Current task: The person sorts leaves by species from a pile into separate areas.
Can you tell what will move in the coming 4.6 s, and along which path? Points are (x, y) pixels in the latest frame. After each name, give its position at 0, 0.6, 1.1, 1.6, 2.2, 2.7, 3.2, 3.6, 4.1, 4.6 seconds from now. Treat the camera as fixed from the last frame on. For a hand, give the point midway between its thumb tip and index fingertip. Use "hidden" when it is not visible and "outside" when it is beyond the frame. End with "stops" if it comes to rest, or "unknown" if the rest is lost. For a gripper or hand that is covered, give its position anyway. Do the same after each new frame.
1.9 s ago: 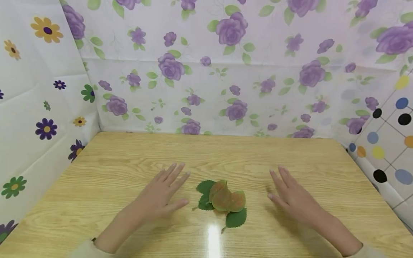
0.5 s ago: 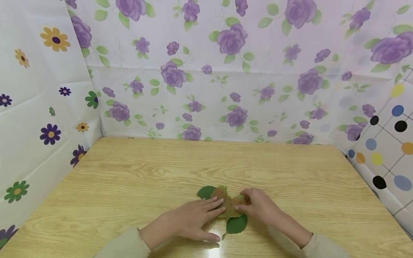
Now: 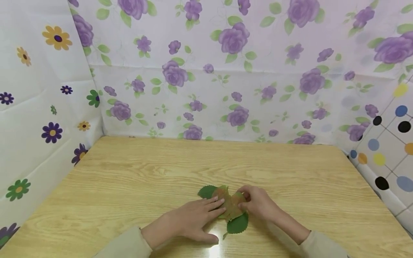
orange-brown leaf with green edge: (237, 203) (237, 200) (244, 188) (262, 170) (284, 168) (294, 170) stops
right hand: (235, 198) (236, 193) (244, 178) (262, 161) (283, 162) (293, 164) stops

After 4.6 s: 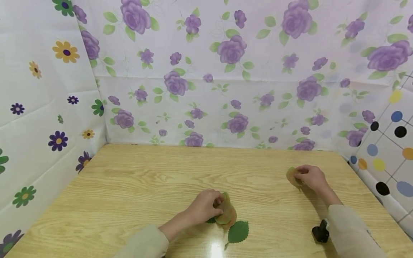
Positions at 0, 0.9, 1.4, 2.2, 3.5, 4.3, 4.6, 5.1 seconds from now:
orange-brown teardrop leaf: (225, 211) (222, 199) (229, 182) (254, 174) (277, 175) stops
left hand: (220, 207) (216, 190) (222, 175) (247, 168) (267, 170) stops

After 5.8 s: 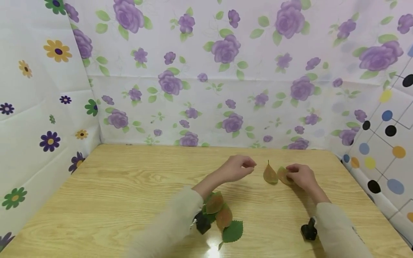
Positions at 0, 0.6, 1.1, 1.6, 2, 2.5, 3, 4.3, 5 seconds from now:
orange-brown leaf with green edge: (224, 217) (224, 217) (224, 217) (224, 217) (224, 217) (222, 217) (224, 217) (245, 179) (253, 173)
left hand: (251, 167) (219, 202) (212, 214) stops
right hand: (282, 170) (282, 170) (283, 169) (275, 163) (236, 191) (220, 210) (222, 211) (244, 170) (253, 167)

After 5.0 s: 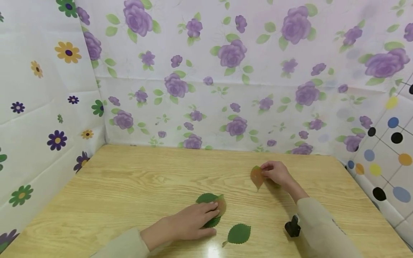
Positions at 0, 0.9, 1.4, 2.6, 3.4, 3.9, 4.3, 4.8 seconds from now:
orange-brown leaf with green edge: (221, 205) (221, 206) (221, 206) (228, 194) (239, 173) (242, 175) stops
left hand: (215, 218) (214, 212) (217, 203) (221, 184) (231, 167) (234, 170) stops

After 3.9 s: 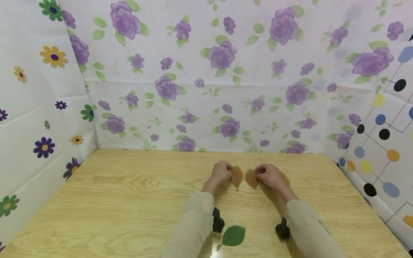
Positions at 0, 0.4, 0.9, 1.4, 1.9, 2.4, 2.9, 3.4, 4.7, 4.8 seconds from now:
left hand: (228, 171) (230, 173) (230, 173) (229, 173) (230, 172) (230, 170) (220, 172) (209, 184) (201, 201) (201, 199)
right hand: (251, 172) (251, 172) (251, 172) (251, 172) (251, 169) (248, 172) (249, 171) (230, 183) (206, 225) (206, 225)

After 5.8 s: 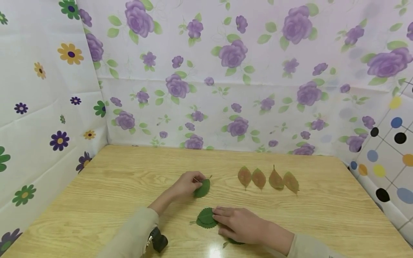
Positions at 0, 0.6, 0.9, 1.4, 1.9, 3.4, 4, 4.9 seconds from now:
dark green serrated leaf: (202, 188) (173, 174) (160, 175) (157, 177) (158, 177) hidden (158, 177) (158, 177)
dark green serrated leaf: (206, 216) (206, 216) (206, 216) (206, 216) (208, 217) (207, 215) (205, 199) (186, 176)
left hand: (202, 181) (173, 167) (159, 169) (155, 172) (156, 173) unknown
right hand: (212, 221) (212, 221) (213, 221) (212, 219) (211, 216) (205, 208) (204, 192) (189, 172)

